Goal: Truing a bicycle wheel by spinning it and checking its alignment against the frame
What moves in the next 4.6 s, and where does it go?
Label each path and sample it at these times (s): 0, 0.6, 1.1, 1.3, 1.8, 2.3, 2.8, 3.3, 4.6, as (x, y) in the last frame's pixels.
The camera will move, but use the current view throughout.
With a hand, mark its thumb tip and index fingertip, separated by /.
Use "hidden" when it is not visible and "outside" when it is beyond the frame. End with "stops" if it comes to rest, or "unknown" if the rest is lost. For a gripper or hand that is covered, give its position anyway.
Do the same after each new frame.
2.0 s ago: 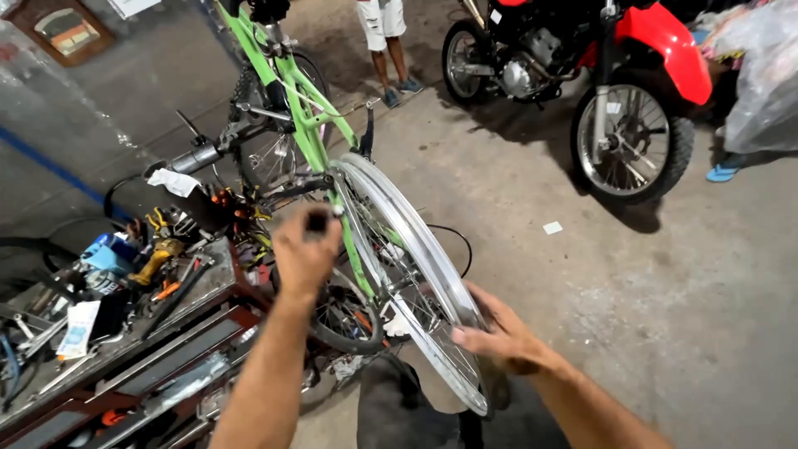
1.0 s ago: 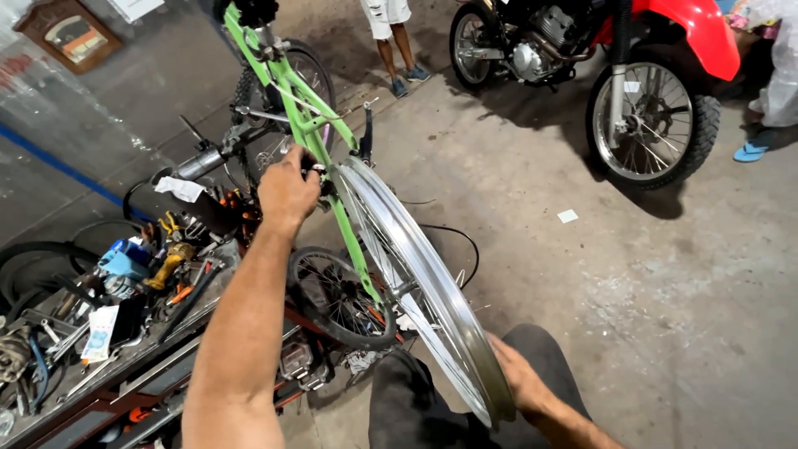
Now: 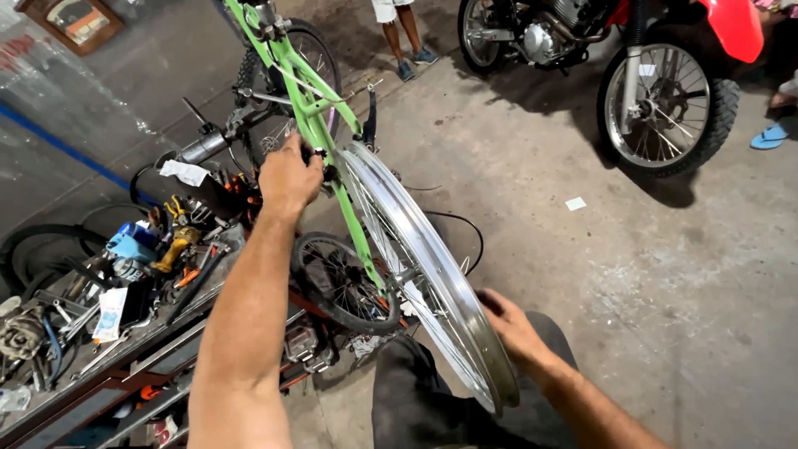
small round metal spoke wrench: (315, 153) (318, 151) (319, 149) (319, 151) (318, 149) (317, 151) (320, 149) (319, 151) (303, 170)
left hand: (321, 164)/(310, 162) (325, 163)/(319, 160) (323, 159)/(304, 134) (323, 159)/(303, 134) (321, 157)/(300, 131) (320, 158)/(304, 136) (321, 158)/(305, 140) (321, 158)/(306, 150) (308, 168)/(305, 169)
right hand: (476, 307)/(464, 295) (476, 332)/(471, 317) (490, 300)/(472, 302) (472, 338)/(466, 321) (490, 307)/(477, 290) (486, 312)/(473, 309) (481, 325)/(472, 323) (474, 331)/(461, 312) (470, 326)/(464, 318)

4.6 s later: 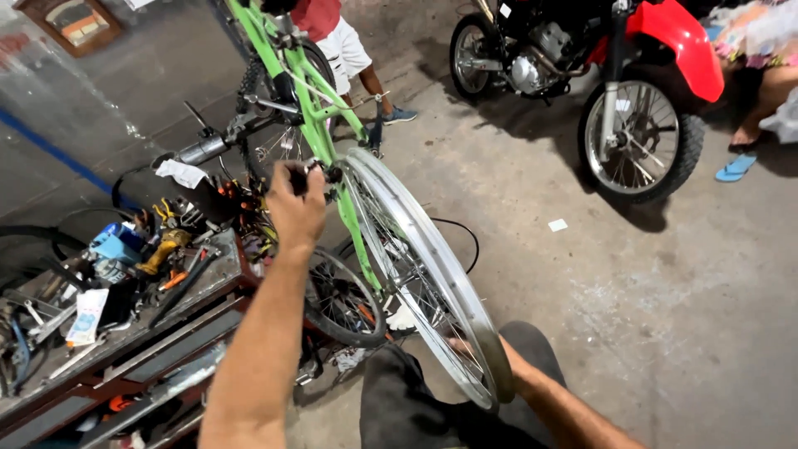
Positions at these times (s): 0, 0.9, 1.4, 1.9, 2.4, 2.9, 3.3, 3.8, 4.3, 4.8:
silver spoked bicycle wheel without tire: (421, 277) (376, 286) (372, 276) (378, 273) (382, 269) (372, 276) (381, 273) (378, 272) (379, 275) (394, 266)
small round metal spoke wrench: (307, 172) (356, 254) (388, 234) (384, 241) (389, 243) (393, 246) (398, 246) (420, 248) (403, 233) (401, 272)
left hand: (313, 170)/(309, 172) (368, 251)/(373, 251) (403, 233)/(388, 236) (398, 244)/(385, 238) (400, 257)/(381, 238) (401, 259)/(386, 237) (407, 259)/(402, 233) (435, 249)/(415, 246) (407, 237)/(407, 232) (395, 276)/(402, 265)
right hand: (459, 331)/(453, 324) (398, 274)/(401, 228) (408, 285)/(412, 232) (421, 287)/(424, 240) (432, 271)/(441, 251) (412, 278)/(424, 259) (423, 278)/(435, 240) (408, 282)/(431, 223) (410, 229)/(426, 201) (460, 266)/(462, 231)

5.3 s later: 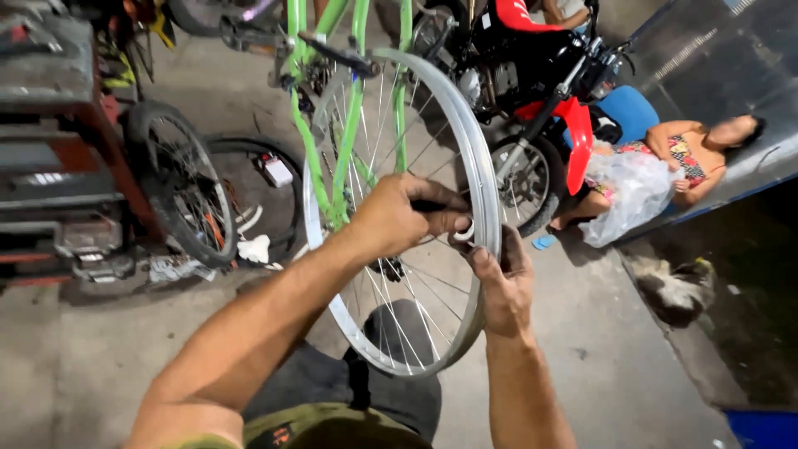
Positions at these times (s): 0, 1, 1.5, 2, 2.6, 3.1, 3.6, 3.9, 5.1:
silver spoked bicycle wheel without tire: (401, 212) (460, 231) (499, 231) (481, 235) (490, 224) (469, 213) (466, 226) (479, 236) (448, 232)
small round metal spoke wrench: (463, 228) (433, 219) hidden hidden hidden (406, 212) (424, 226) (422, 227) (411, 174)
left hand: (467, 227)/(463, 206) (446, 217)/(447, 215) (469, 222)/(458, 210) (444, 228)/(448, 208) (433, 223)/(424, 214) (430, 228)/(417, 197) (440, 228)/(434, 223) (444, 231)/(436, 216) (435, 192)/(418, 168)
right hand: (485, 251)/(486, 226) (473, 266)/(487, 221) (501, 273)/(518, 202) (493, 286)/(493, 207) (499, 277)/(505, 215) (472, 285)/(480, 202) (474, 273)/(496, 215) (485, 285)/(499, 200) (460, 291)/(445, 244)

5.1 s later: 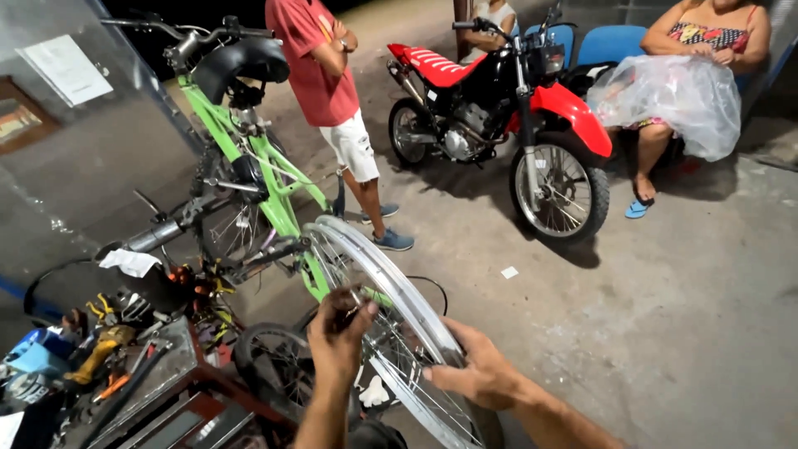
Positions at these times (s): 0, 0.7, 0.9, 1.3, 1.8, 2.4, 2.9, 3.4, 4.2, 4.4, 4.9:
silver spoked bicycle wheel without tire: (397, 331) (391, 326) (392, 325) (397, 326) (402, 329) (407, 331) (377, 341) (370, 343) (379, 342) (385, 338) (389, 321)
small round metal spoke wrench: (354, 303) (391, 333) (395, 329) (394, 333) (387, 330) (390, 330) (390, 318) (389, 314) (395, 336) (392, 333) (391, 346)
left hand: (374, 306)/(363, 292) (411, 335)/(405, 311) (410, 323)/(402, 306) (408, 328)/(400, 311) (403, 329)/(396, 318) (394, 336)/(390, 316) (408, 326)/(386, 308) (398, 333)/(389, 302) (410, 331)/(404, 324) (421, 330)/(398, 319) (409, 337)/(401, 328)
right hand: (427, 375)/(410, 337) (415, 362)/(408, 319) (418, 355)/(414, 293) (414, 354)/(411, 303) (414, 355)/(414, 298) (413, 345)/(413, 288) (413, 348)/(415, 291) (413, 345)/(423, 286) (410, 366)/(410, 295) (416, 368)/(416, 298) (415, 362)/(398, 294)

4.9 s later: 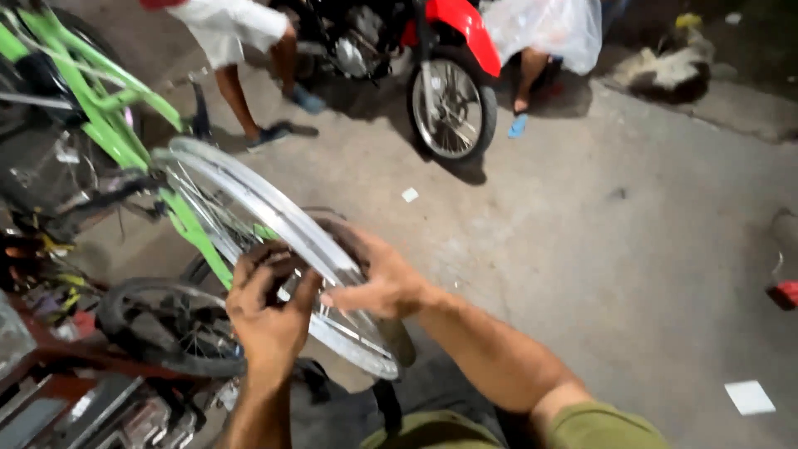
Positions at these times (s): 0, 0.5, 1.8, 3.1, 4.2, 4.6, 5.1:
silver spoked bicycle wheel without tire: (284, 256) (278, 272) (288, 286) (305, 266) (309, 261) (293, 258) (280, 242)
small round metal spoke wrench: (292, 282) (285, 272) (277, 261) (276, 261) hidden hidden hidden
left hand: (312, 270)/(302, 260) (306, 263)/(285, 261) (300, 257)/(280, 239) (287, 264)/(282, 242) (271, 262)/(275, 263) (266, 258)/(270, 262) (256, 287)/(275, 286)
right hand: (323, 298)/(293, 222) (324, 315)/(307, 258) (301, 290)/(278, 238) (321, 281)/(295, 186) (341, 263)/(314, 235) (313, 248)/(275, 236) (298, 249)/(281, 230)

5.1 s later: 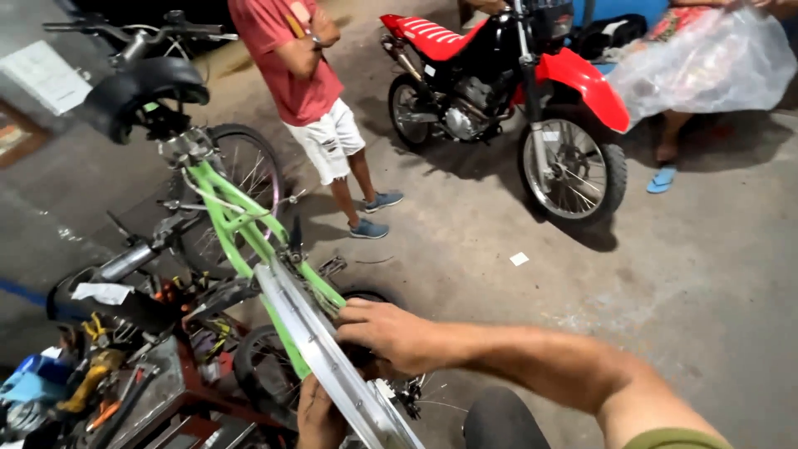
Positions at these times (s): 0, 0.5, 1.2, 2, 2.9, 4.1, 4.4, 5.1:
silver spoked bicycle wheel without tire: (334, 362) (347, 397) (305, 427) (311, 417) (320, 419) (323, 393) (327, 391) (305, 411)
small round metal spoke wrench: hidden hidden (334, 411) (324, 362) (325, 362) (313, 370) (329, 365) (335, 362)
left hand: (331, 377)/(350, 375) (335, 375)/(358, 348) (349, 424)/(326, 369) (321, 379)/(317, 338) (327, 367)/(326, 347) (329, 375)/(312, 354) (347, 367)/(325, 353) (346, 371)/(333, 346)
right hand: (349, 372)/(338, 346) (374, 373)/(356, 362) (325, 439)/(337, 391) (321, 428)/(320, 355) (327, 432)/(337, 366) (349, 408)/(351, 348) (352, 408)/(358, 347) (335, 444)/(329, 330)

